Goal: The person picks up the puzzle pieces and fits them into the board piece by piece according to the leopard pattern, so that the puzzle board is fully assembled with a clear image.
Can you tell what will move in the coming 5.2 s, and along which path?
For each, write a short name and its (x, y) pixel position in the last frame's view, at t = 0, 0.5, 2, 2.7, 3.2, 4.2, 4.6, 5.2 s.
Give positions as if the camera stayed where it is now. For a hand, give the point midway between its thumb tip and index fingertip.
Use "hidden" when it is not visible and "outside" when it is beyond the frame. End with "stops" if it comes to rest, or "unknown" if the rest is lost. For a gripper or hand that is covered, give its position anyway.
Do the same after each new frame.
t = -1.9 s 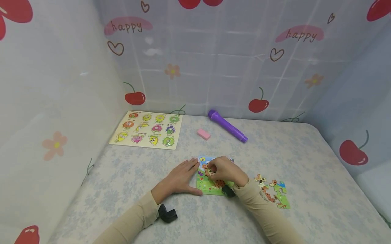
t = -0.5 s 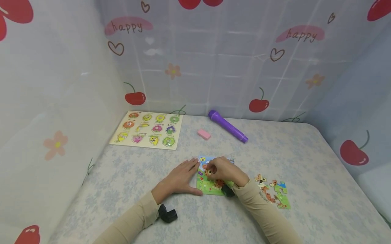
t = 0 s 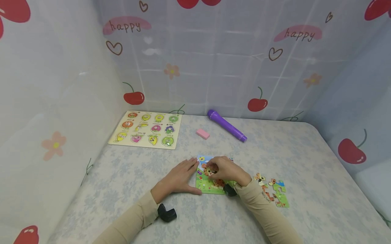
leopard face puzzle piece: (260, 179) (260, 179) (260, 180) (260, 180) (260, 180) (257, 178) (251, 177) (234, 174)
right hand: (209, 173) (214, 175) (258, 180) (262, 182) (263, 182) (259, 180) (253, 178) (237, 175)

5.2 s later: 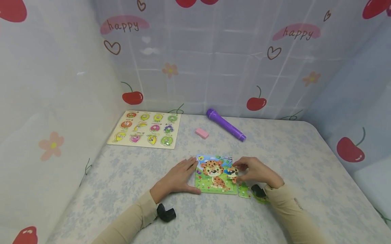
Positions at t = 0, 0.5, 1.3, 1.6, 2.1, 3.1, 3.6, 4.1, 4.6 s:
leopard face puzzle piece: (233, 174) (218, 172) (214, 172) stops
right hand: (236, 174) (223, 172) (218, 172) (218, 172) (215, 172) (221, 172) (234, 175) (251, 177) (273, 183)

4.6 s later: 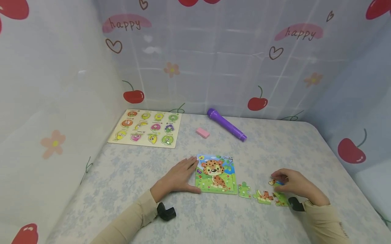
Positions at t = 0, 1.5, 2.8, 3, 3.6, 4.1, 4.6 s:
blue and green puzzle piece: (276, 182) (278, 183) (274, 180) (272, 179) (255, 175) (239, 173) (228, 171)
right hand: (273, 184) (284, 186) (279, 184) (277, 182) (260, 177) (244, 174) (233, 174)

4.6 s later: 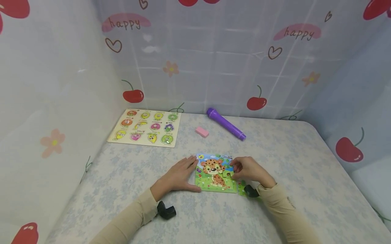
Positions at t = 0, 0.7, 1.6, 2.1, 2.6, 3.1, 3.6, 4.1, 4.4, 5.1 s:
right hand: (233, 172) (231, 173) (229, 171) (233, 168) (234, 168) (238, 169) (240, 174) (241, 183) (243, 187) (245, 189)

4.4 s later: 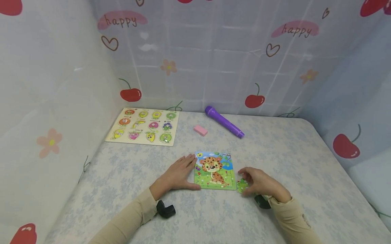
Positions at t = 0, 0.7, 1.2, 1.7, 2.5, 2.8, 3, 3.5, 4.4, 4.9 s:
green grass corner puzzle piece: (243, 186) (243, 185) (244, 183) (243, 181) (230, 177) (221, 177) (213, 177) (204, 178) stops
right hand: (241, 184) (244, 187) (245, 183) (244, 181) (232, 177) (222, 177) (215, 177) (206, 178) stops

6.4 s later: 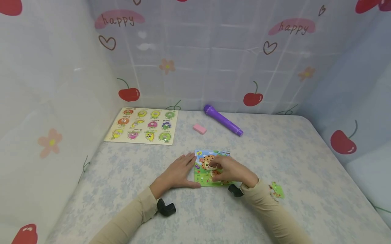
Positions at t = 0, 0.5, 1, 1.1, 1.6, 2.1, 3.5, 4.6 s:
leopard body puzzle piece: (262, 188) (262, 188) (262, 188) (262, 188) (262, 188) (260, 189) (259, 186) (235, 177)
right hand: (212, 173) (220, 174) (240, 174) (243, 176) (258, 186) (263, 191) (263, 189) (239, 178)

